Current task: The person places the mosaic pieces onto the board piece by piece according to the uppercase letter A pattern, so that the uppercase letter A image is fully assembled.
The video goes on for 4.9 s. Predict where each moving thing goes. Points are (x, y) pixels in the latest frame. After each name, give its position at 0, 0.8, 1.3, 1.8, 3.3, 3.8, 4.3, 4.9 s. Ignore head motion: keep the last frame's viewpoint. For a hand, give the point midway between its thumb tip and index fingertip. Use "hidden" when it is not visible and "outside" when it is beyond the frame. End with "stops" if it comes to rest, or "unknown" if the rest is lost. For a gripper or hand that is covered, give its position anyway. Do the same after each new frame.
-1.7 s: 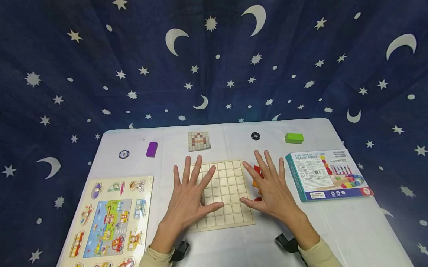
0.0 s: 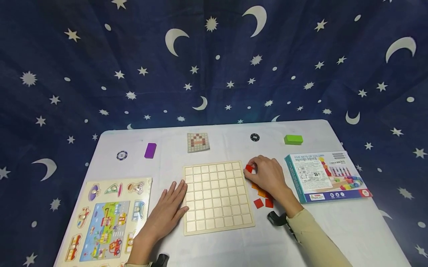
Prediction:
red square mosaic tile: (249, 168) (214, 167) stops
red square mosaic tile: (256, 178) (256, 178) (256, 178) hidden (231, 172) (222, 174) stops
right hand: (249, 169) (214, 168) (212, 169) (245, 173) (230, 173) (220, 174) (228, 175) (270, 177)

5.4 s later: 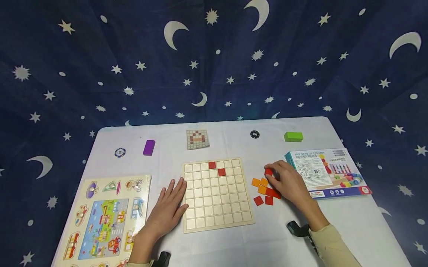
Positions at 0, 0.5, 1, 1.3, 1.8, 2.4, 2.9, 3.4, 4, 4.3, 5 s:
red square mosaic tile: (268, 172) (239, 177) (230, 179) stops
red square mosaic tile: (276, 181) (276, 181) (276, 181) (276, 181) (277, 181) (276, 179) (250, 182) (233, 188) stops
right hand: (267, 173) (237, 179) (231, 183) (238, 183) (278, 180) (280, 181) (251, 183) (234, 190) (252, 186) (280, 188) (281, 187)

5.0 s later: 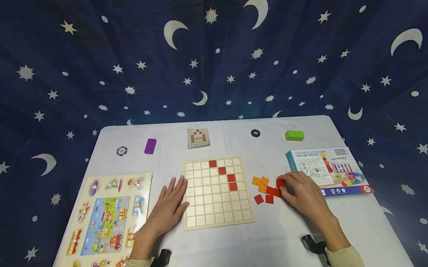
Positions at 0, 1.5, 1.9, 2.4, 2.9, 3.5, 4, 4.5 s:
red square mosaic tile: (281, 183) (234, 196) stops
red square mosaic tile: (277, 192) hidden (277, 192) (250, 176) (209, 172) stops
right hand: (281, 186) (263, 191) (279, 194) (251, 178) (209, 172) (208, 174) (251, 182) (275, 192)

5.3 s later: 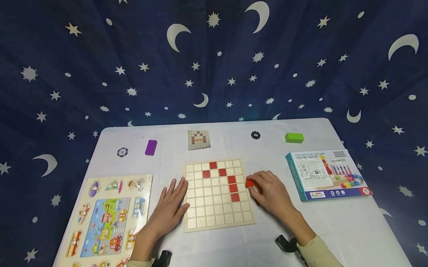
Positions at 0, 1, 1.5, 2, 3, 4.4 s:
red square mosaic tile: (249, 183) (198, 185) stops
red square mosaic tile: (270, 200) (270, 200) (270, 200) (264, 199) (253, 196) (199, 192)
right hand: (250, 184) (198, 187) (202, 188) (249, 195) (254, 198) (202, 196)

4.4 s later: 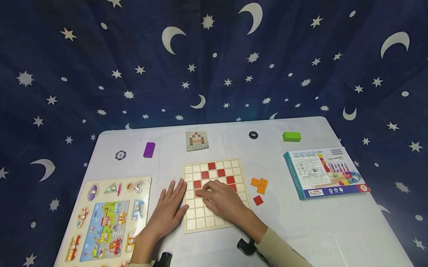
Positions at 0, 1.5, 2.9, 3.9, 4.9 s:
red square mosaic tile: (258, 200) (224, 196) (199, 202) stops
orange square mosaic tile: (255, 182) (255, 182) hidden (217, 190) (206, 192)
right hand: (201, 196) (224, 198) (246, 184) (217, 191) (215, 193)

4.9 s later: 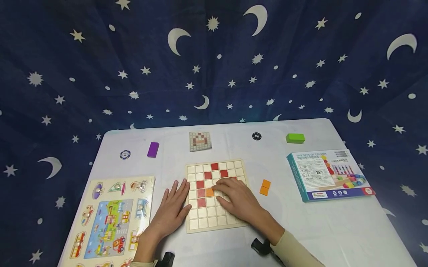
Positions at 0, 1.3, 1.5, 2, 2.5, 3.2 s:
orange square mosaic tile: (266, 184) (230, 189) (220, 191) stops
right hand: (218, 193) (233, 192) (223, 195) (221, 196) (254, 190) unknown

